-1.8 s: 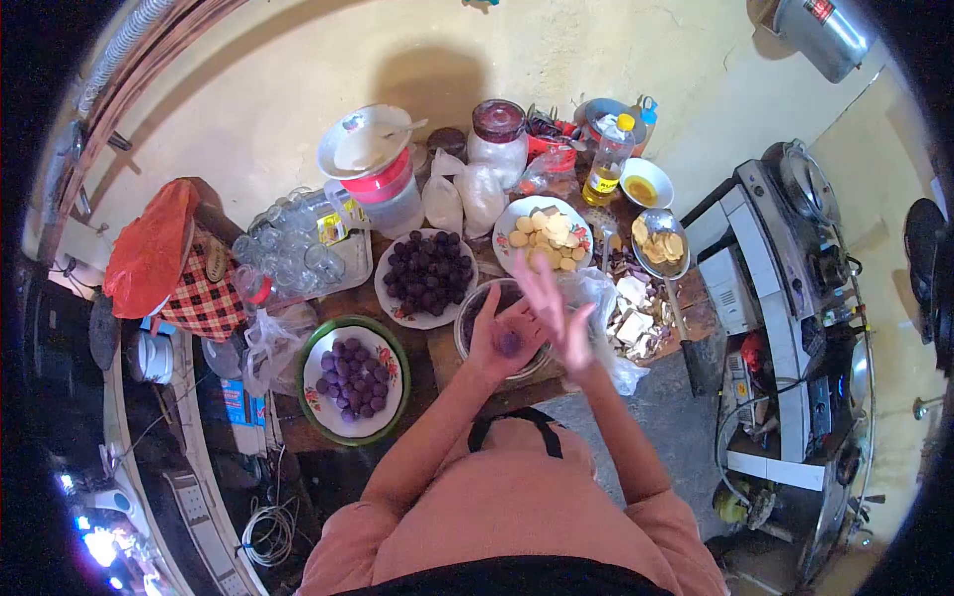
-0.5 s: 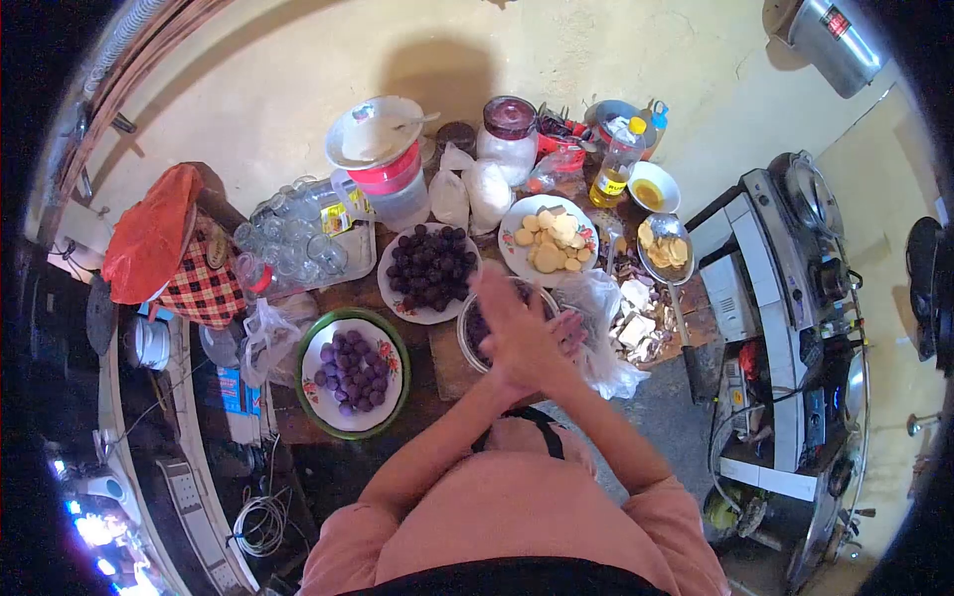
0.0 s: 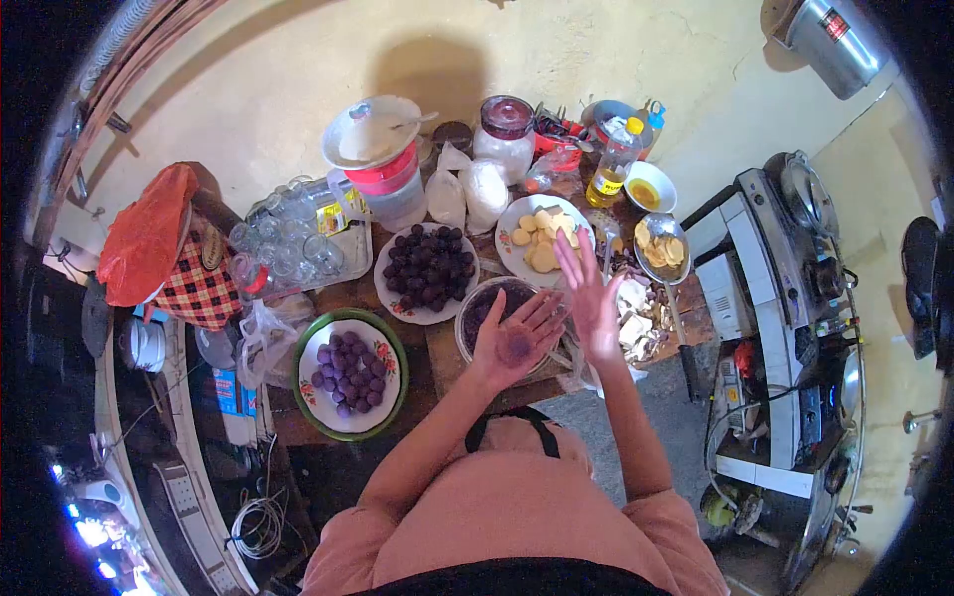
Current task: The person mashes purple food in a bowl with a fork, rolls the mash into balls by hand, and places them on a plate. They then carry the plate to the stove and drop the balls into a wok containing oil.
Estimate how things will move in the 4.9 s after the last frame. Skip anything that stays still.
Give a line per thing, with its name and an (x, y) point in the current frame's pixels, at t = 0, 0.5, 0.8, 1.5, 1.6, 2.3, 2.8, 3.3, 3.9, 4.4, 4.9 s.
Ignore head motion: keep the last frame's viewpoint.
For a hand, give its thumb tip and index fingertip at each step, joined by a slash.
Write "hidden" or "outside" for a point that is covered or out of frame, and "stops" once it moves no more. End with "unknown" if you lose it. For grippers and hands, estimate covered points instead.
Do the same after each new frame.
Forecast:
white floral plate of purple balls: (349, 375) (349, 375) (349, 375) (349, 375) (349, 375) (348, 375) (350, 375) (348, 373) (350, 363) (382, 312) (555, 361)
purple dough ball: (516, 347) (500, 327) (494, 333) hidden hidden hidden hidden hidden hidden hidden hidden
left hand: (506, 290)/(549, 294) (491, 305)/(502, 310) (500, 312)/(507, 323) (433, 331)/(432, 327) (390, 351)/(383, 337) (314, 346)/(313, 333) (327, 333)/(322, 326) (325, 328)/(319, 324) (316, 321)/(314, 325) (324, 282)/(326, 290) (486, 308)/(519, 307)
right hand: (625, 277)/(580, 228) (633, 311)/(593, 277) (639, 321)/(598, 292) (613, 310)/(555, 300) (604, 309)/(546, 302) (383, 384)/(378, 390) (364, 418)/(357, 430) (376, 405)/(371, 411) (411, 362)/(401, 366) (450, 282)/(424, 279) (654, 365)/(619, 347)

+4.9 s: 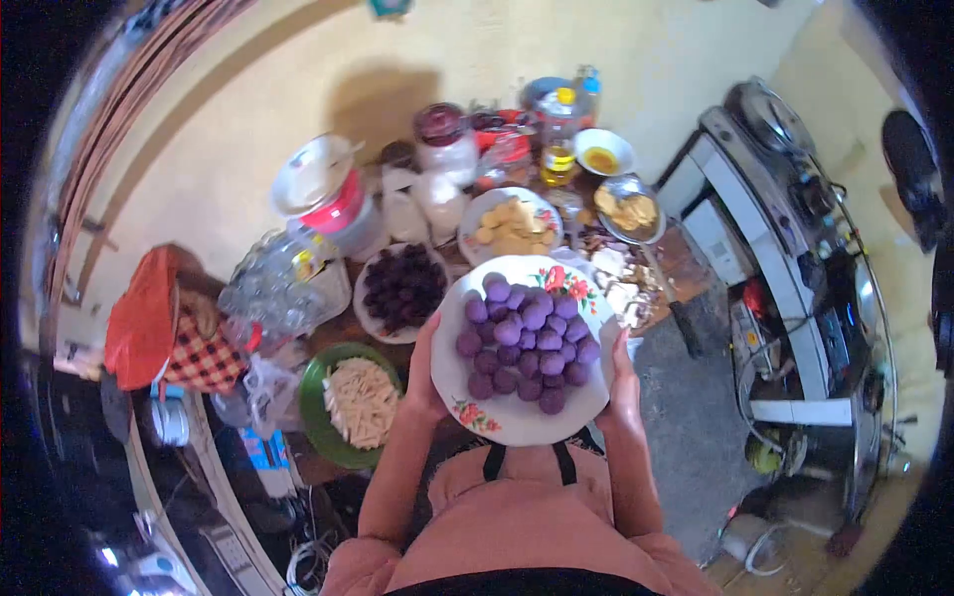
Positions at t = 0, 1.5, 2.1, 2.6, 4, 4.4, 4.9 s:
white floral plate of purple balls: (523, 350) (892, 326) (888, 316) stops
metal spatula with wooden handle: hidden (908, 309) (876, 314) (886, 322) (883, 332) (885, 334) (885, 341)
left hand: (436, 314)/(474, 305) (879, 298)/(875, 312) (876, 294)/(870, 295) stops
right hand: (628, 331)/(593, 321) (884, 332)/(885, 317) (861, 322)/(865, 325) (883, 346)/(885, 343) (877, 367)/(881, 361) (877, 371)/(880, 367) (879, 379)/(882, 375)

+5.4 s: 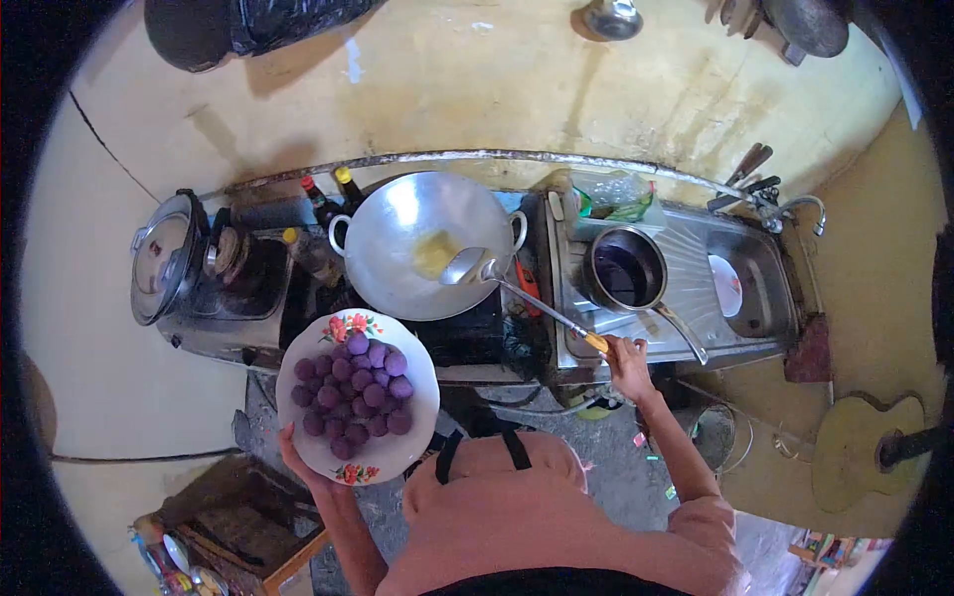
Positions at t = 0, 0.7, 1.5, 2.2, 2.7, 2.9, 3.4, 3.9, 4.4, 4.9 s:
white floral plate of purple balls: (358, 396) (354, 401) (364, 406) (372, 405) (380, 394) (393, 383) (420, 391) (421, 411) (390, 421) (402, 418)
metal spatula with wooden handle: (532, 301) (550, 303) (551, 300) (547, 293) (549, 294) (541, 294) stops
purple dough ball: hidden hidden hidden hidden hidden hidden (354, 359) (356, 363) (433, 308) (390, 266)
left hand: (286, 425)/(304, 391) (281, 429)/(298, 399) (291, 434)/(307, 405) (297, 433)/(317, 401) (308, 418)/(326, 390) (323, 405)/(343, 378) (352, 406)/(377, 376) (356, 427)/(375, 406) (329, 448)/(345, 423) (341, 440)/(361, 415)
right hand: (608, 355)/(608, 338) (617, 349)/(617, 334) (613, 339)/(615, 325) (615, 333)/(617, 325) (610, 339)/(615, 331) (558, 332)/(562, 318) (380, 368)/(363, 352) (375, 367)/(363, 352) (439, 303)/(435, 294) (373, 390)/(362, 376)

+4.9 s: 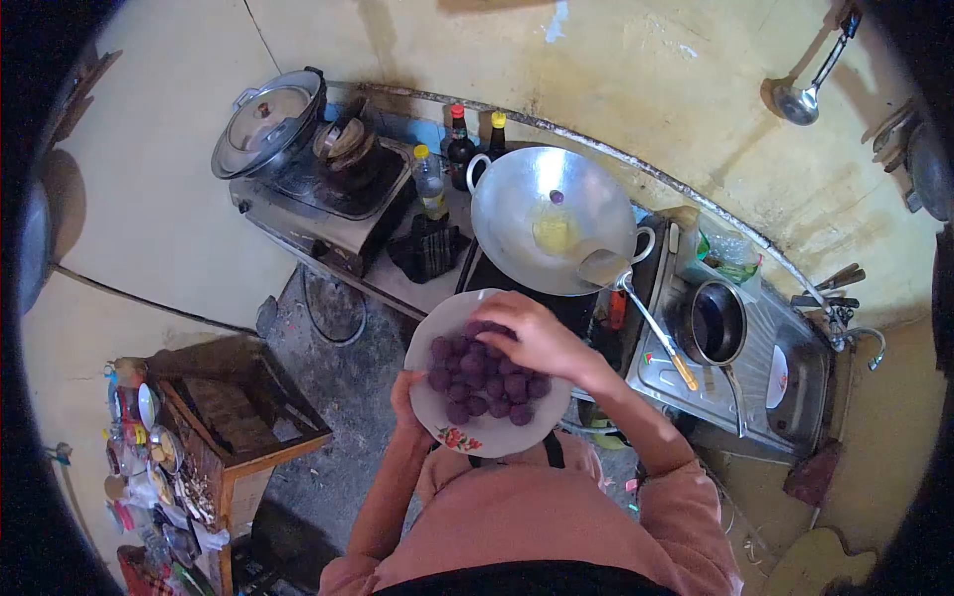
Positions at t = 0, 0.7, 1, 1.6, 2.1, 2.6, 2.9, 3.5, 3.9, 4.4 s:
white floral plate of purple balls: (487, 374) (481, 378) (465, 378) (481, 371) (492, 371) (483, 372) (481, 374) (492, 365) (496, 366) (477, 371)
purple dough ball: (477, 329) (501, 288) (558, 275) (557, 223) (557, 223) (557, 223) (557, 223) hidden hidden hidden
purple dough ball: hidden hidden hidden hidden hidden (545, 293) (559, 276) (566, 233) stops
left hand: (417, 372)/(442, 355) (412, 376)/(433, 360) (394, 379)/(414, 359) (409, 369)/(435, 354) (419, 367)/(446, 351) (414, 371)/(435, 356) (410, 374)/(431, 356) (422, 363)/(450, 347) (424, 363)/(451, 351) (408, 369)/(433, 353)
right hand: (483, 336)/(477, 318) (498, 308)/(496, 282) (553, 284)/(555, 274) (531, 326)/(521, 305) (495, 376)/(463, 362) (545, 309)/(542, 285) (559, 286)/(552, 271) (490, 409)/(470, 394) (479, 418)/(460, 407) (562, 291)/(562, 273)

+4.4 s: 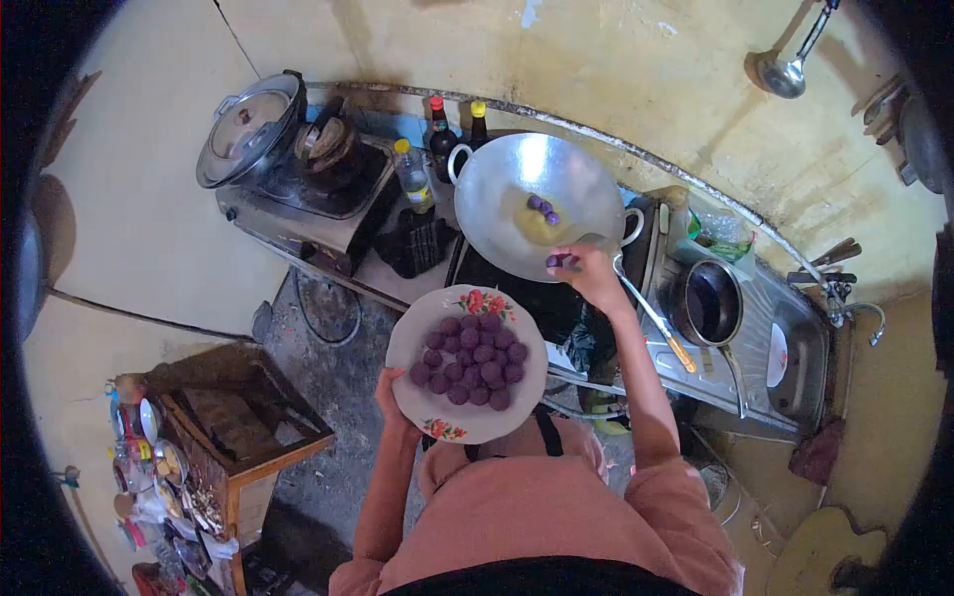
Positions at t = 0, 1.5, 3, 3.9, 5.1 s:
right hand: (548, 278)/(548, 259) (528, 385)/(498, 378) (534, 326)/(522, 298) (521, 328)/(509, 306) (490, 348)/(484, 325)

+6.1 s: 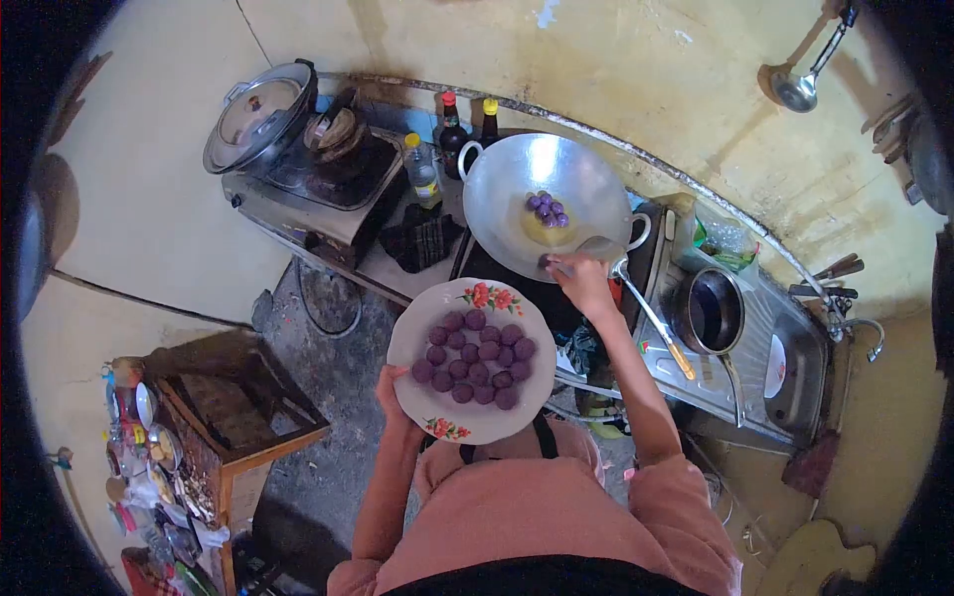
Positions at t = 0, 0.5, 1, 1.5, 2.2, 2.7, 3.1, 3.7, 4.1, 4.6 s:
purple dough ball: (523, 349) (526, 348) (532, 355) (539, 354) (588, 269) (541, 257) (541, 227) (541, 227) (541, 227) hidden
purple dough ball: (511, 334) (515, 334) (516, 336) (521, 336) (513, 334) (512, 330) (522, 337) (552, 302) (560, 270) hidden
right hand: (553, 276)/(553, 262) (534, 361)/(529, 336) (535, 369)/(532, 345) (543, 369)/(540, 344) (583, 278)/(586, 264) (559, 276)/(554, 266) (539, 347)/(517, 324) (557, 318)/(550, 292) (565, 282)/(560, 264) (502, 355)/(488, 332)

